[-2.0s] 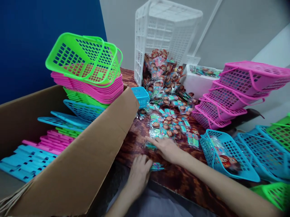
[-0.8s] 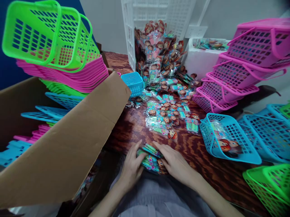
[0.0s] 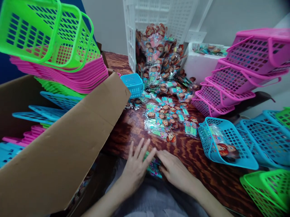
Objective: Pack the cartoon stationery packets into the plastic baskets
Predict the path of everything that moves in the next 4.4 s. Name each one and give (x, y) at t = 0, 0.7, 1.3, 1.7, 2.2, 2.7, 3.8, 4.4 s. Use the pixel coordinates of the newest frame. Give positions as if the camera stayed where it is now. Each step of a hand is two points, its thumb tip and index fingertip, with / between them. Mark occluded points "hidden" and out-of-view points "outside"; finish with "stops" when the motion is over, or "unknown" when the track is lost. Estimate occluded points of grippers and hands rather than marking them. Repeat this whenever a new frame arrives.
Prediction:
stack of cartoon stationery packets: (154, 168) (157, 163) (157, 160) (157, 162) (156, 161) (157, 161) (163, 167) (163, 169)
green cartoon packet bunch: hidden hidden hidden hidden (161, 134) (161, 135) (160, 134) (162, 141)
left hand: (140, 163)/(155, 150) (147, 162)/(152, 154) (147, 155)/(152, 152) (148, 164)/(153, 154) (144, 164)/(154, 153) (145, 162)/(155, 153) (154, 164)/(161, 159) (154, 169)/(159, 161)

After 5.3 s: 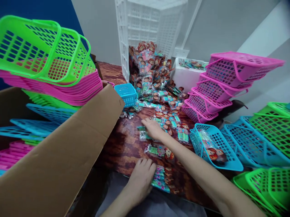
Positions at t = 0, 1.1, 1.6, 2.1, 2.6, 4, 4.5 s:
green cartoon packet bunch: (158, 151) (159, 160) (158, 160) (159, 162) hidden hidden hidden
green cartoon packet bunch: hidden (153, 134) (153, 134) (153, 134) (151, 134) (158, 143) (158, 143)
left hand: (150, 181)/(155, 172) (151, 181)/(155, 173) (151, 179)/(156, 173) (149, 178)/(158, 168) (153, 176)/(159, 165) stops
right hand: (149, 129)/(143, 126) (165, 165)/(159, 159) (165, 165)/(158, 154) (172, 168)/(164, 166) (158, 141)/(153, 141) (170, 147)/(164, 139) (161, 139)/(160, 135)

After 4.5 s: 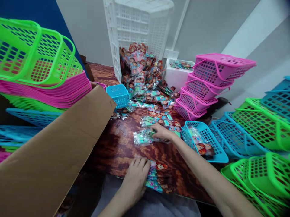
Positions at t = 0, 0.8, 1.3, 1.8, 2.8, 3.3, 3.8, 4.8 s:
green cartoon packet: hidden (150, 140) (155, 156) (168, 139) (153, 158) hidden hidden hidden
green cartoon packet bunch: (145, 137) (145, 137) (145, 137) (145, 137) (145, 137) (149, 138) (145, 137) (143, 146)
right hand: (154, 137)/(153, 134) (155, 142)/(153, 140) (160, 163)/(154, 153) (173, 144)/(171, 140) (154, 162)/(151, 164) (156, 145)/(155, 139) (149, 145)/(149, 144) (153, 149)/(145, 138)

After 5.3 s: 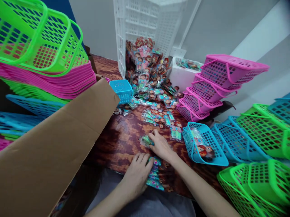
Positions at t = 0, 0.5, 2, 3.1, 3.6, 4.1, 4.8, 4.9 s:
stack of cartoon stationery packets: (154, 174) (154, 174) (155, 171) (160, 167) (147, 142) (205, 149) (196, 146) (201, 147)
blue plastic basket: (204, 145) (204, 145) (204, 145) (210, 146) (249, 169) stops
green cartoon packet bunch: (148, 142) (153, 144) (164, 134) hidden hidden hidden hidden hidden
left hand: (145, 179)/(154, 159) (145, 181)/(155, 159) (144, 177)/(154, 157) (148, 173)/(160, 150) (154, 149)/(150, 142) (211, 151)/(202, 145) unknown
right hand: (153, 144)/(149, 139) (159, 148)/(154, 137) (161, 137)/(162, 133) (195, 155)/(194, 146) (183, 162)/(180, 150) (227, 152)/(212, 141) (210, 149)/(207, 143) (209, 150)/(206, 145)

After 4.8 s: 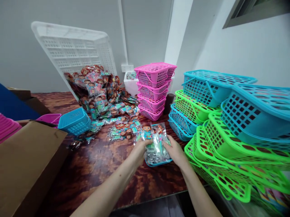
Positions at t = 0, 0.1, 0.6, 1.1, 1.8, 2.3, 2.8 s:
blue plastic basket: (158, 154) (158, 154) (158, 154) (158, 154) (154, 145) (153, 147) (151, 149)
right hand: (163, 141)/(162, 136) (164, 142)/(162, 138) (166, 142)/(164, 137) (151, 149)/(149, 139) (164, 147)/(159, 140) (162, 150)/(157, 142) (161, 147)/(156, 143)

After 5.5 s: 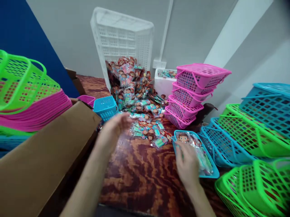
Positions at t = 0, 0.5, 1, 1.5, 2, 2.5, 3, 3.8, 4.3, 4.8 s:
small stack of cartoon packets: hidden (138, 129) (125, 139) (133, 157) (131, 173) (133, 175) (130, 187) (135, 200) stops
right hand: (177, 147)/(173, 142) (139, 120)/(143, 114) (138, 137)/(133, 129) (143, 150)/(142, 144) (139, 160)/(134, 158) (136, 168)/(135, 165) (135, 190)/(126, 178) (149, 198)/(137, 186) (148, 206)/(139, 194) (148, 205)/(140, 193)

